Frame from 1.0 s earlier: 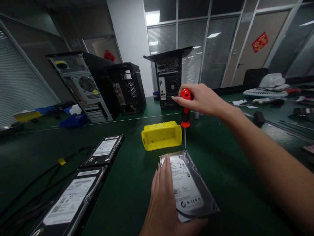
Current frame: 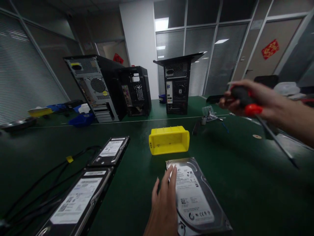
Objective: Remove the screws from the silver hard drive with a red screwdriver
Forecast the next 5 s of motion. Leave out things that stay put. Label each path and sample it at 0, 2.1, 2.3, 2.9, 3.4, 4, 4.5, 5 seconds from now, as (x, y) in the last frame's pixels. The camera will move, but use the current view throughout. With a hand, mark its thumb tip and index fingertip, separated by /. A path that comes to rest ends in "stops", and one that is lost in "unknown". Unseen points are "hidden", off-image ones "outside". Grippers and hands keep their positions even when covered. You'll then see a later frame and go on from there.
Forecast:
red and black screwdriver: (254, 111) (205, 156) (205, 156) (205, 156) (205, 156) (220, 160) (229, 163) (178, 139)
left hand: (196, 225)/(176, 169) outside/(171, 166) (194, 227)/(157, 159) (184, 210)/(158, 161) (185, 209)/(160, 161) (187, 210)/(161, 162) (167, 179)/(166, 181) (170, 181)/(166, 195)
right hand: (229, 86)/(229, 95) (171, 145)/(171, 147) (171, 162)/(170, 165) (175, 184)/(172, 189) (178, 188)/(172, 191) (199, 157)/(193, 153) (208, 140)/(204, 136) (185, 114)/(178, 104)

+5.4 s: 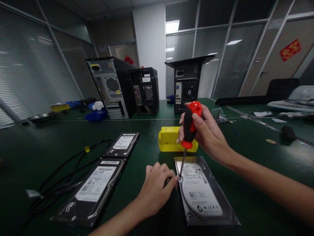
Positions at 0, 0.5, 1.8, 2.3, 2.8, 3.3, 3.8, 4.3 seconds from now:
red and black screwdriver: (188, 138) (186, 139) (187, 141) (185, 140) (181, 140) (178, 140) (178, 139) (184, 138)
left hand: (179, 176)/(175, 189) (179, 176)/(175, 189) (179, 176)/(176, 189) (179, 175)/(176, 189) (178, 175)/(175, 189) (178, 175)/(174, 189) (178, 176)/(174, 190) (182, 177)/(179, 174)
right hand: (193, 117)/(187, 107) (192, 118)/(186, 109) (188, 125)/(190, 112) (175, 121)/(176, 107) (166, 123)/(176, 115) (171, 116)/(170, 114) (163, 119)/(176, 110) (185, 106)/(180, 111)

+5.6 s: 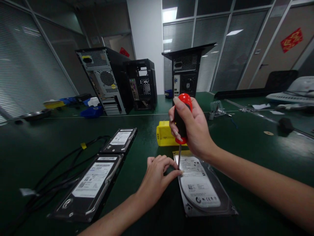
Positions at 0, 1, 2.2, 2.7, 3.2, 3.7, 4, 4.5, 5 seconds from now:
left hand: (183, 172)/(178, 172) (176, 170)/(176, 170) stops
right hand: (177, 100)/(181, 105) (179, 100)/(182, 105) (178, 101)/(182, 106) (178, 102)/(182, 106) (178, 102)/(182, 106) (177, 102)/(182, 106) (177, 103)/(180, 105) (182, 100)/(170, 102) (183, 100)/(171, 102)

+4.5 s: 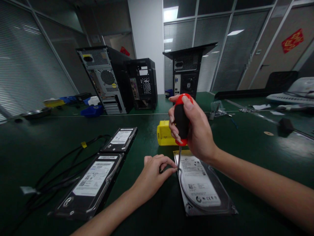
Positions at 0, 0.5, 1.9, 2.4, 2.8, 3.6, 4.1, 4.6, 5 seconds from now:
left hand: (177, 170)/(177, 170) (177, 170)/(177, 171) (176, 169)/(174, 173) (177, 169)/(174, 177) stops
right hand: (184, 100)/(172, 101) (185, 99)/(172, 101) (185, 99)/(172, 101) (185, 100)/(172, 101) (184, 100)/(173, 104) (186, 102)/(179, 106) (195, 93)/(183, 100) (196, 93)/(184, 103) (196, 93)/(183, 104)

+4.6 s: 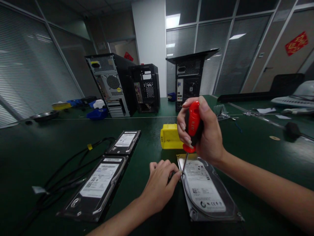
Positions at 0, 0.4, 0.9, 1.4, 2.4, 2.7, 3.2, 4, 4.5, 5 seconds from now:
right hand: (200, 100)/(189, 109) (200, 100)/(187, 110) (200, 101)/(190, 109) (200, 100)/(190, 110) (200, 101)/(190, 110) (200, 102)/(189, 110) (199, 102)/(189, 111) (196, 104)/(185, 110) (195, 103)/(183, 105) (182, 112)/(184, 107)

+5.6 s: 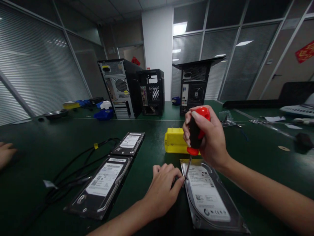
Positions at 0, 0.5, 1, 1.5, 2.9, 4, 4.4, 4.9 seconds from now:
right hand: (195, 115)/(194, 115) (194, 116)/(199, 118) (194, 117)/(197, 119) (191, 118)/(194, 119) (183, 121)/(193, 122) (185, 123)/(190, 120) (191, 120)/(184, 111) (180, 127)/(193, 113)

